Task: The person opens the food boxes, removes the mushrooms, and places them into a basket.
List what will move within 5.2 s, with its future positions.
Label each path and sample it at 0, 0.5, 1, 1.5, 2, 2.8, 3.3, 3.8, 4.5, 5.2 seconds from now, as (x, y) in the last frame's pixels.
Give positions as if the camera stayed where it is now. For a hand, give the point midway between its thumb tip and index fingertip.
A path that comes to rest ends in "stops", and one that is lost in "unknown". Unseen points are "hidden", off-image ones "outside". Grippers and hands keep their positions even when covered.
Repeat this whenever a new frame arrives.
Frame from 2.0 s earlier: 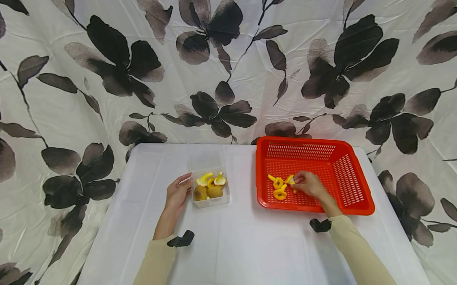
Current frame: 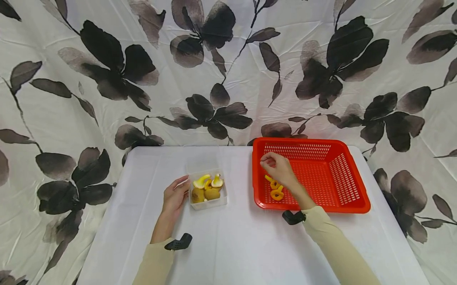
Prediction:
plump brown mushroom: (198, 195) (198, 195) (198, 195) (198, 195) (198, 195) (199, 193) (205, 190) (217, 183) (263, 166) (291, 181)
right hand: (254, 162) (238, 162) (220, 168) (201, 180) (192, 193) (195, 191) (202, 185) (216, 179) (261, 165) (285, 179)

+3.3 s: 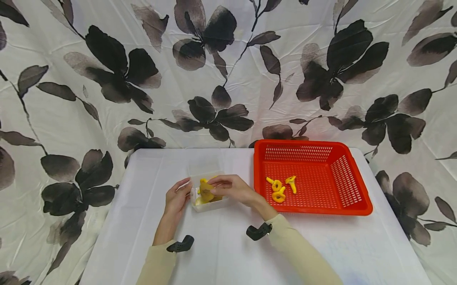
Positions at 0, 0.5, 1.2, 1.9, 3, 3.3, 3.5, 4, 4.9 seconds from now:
plump brown mushroom: (206, 192) (218, 185) (264, 167) (292, 182) (301, 187) stops
right hand: (204, 187) (217, 180) (263, 167) (286, 181) (264, 174) (247, 168) (236, 168) (213, 171) (202, 185)

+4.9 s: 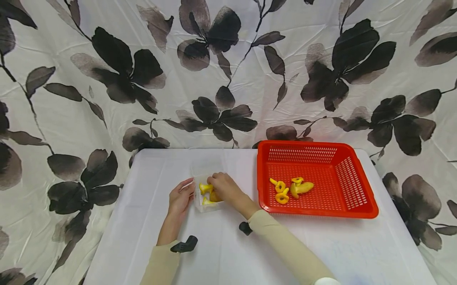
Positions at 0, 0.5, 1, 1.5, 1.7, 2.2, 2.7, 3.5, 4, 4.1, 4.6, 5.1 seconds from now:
yellow chanterelle mushroom: (205, 188) (204, 187) (211, 180) (236, 170) (248, 167) (273, 170) (274, 187) (275, 192) stops
right hand: (205, 186) (200, 186) (208, 175) (232, 161) (244, 158) (269, 162) (267, 179) (257, 171) (237, 166) (232, 168) (213, 177) (212, 184)

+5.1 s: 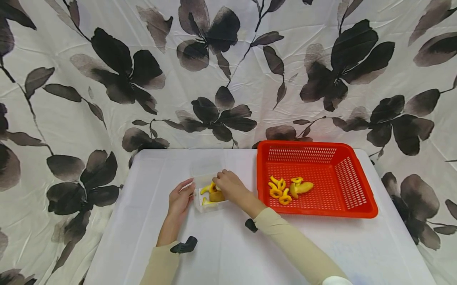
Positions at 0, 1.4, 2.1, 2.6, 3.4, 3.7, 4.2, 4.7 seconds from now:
yellow chanterelle mushroom: hidden (232, 171) (260, 155) (274, 157) (278, 170) stops
right hand: (212, 184) (225, 170) (253, 155) (267, 156) (274, 169) (273, 166) (257, 161) (235, 163)

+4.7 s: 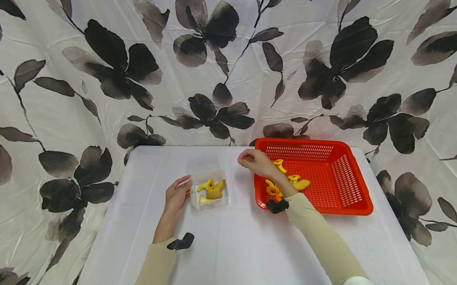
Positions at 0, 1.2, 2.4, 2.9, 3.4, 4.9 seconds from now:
yellow chanterelle mushroom: hidden (202, 197) (209, 191) (218, 174) (245, 160) (273, 168)
right hand: (232, 161) (196, 195) (200, 185) (212, 168) (240, 156) (270, 164)

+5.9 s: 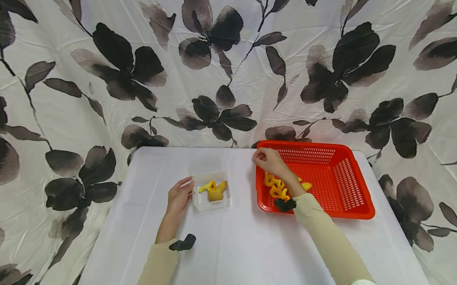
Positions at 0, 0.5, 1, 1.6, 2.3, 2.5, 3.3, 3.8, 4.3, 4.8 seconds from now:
plump brown mushroom: (216, 193) (216, 193) (216, 193) (213, 195) (213, 188) (214, 185) (252, 163) (277, 165) (278, 171) (278, 171)
right hand: (247, 159) (220, 170) (206, 184) (205, 194) (204, 187) (207, 182) (246, 161) (271, 162) (271, 168) (268, 162)

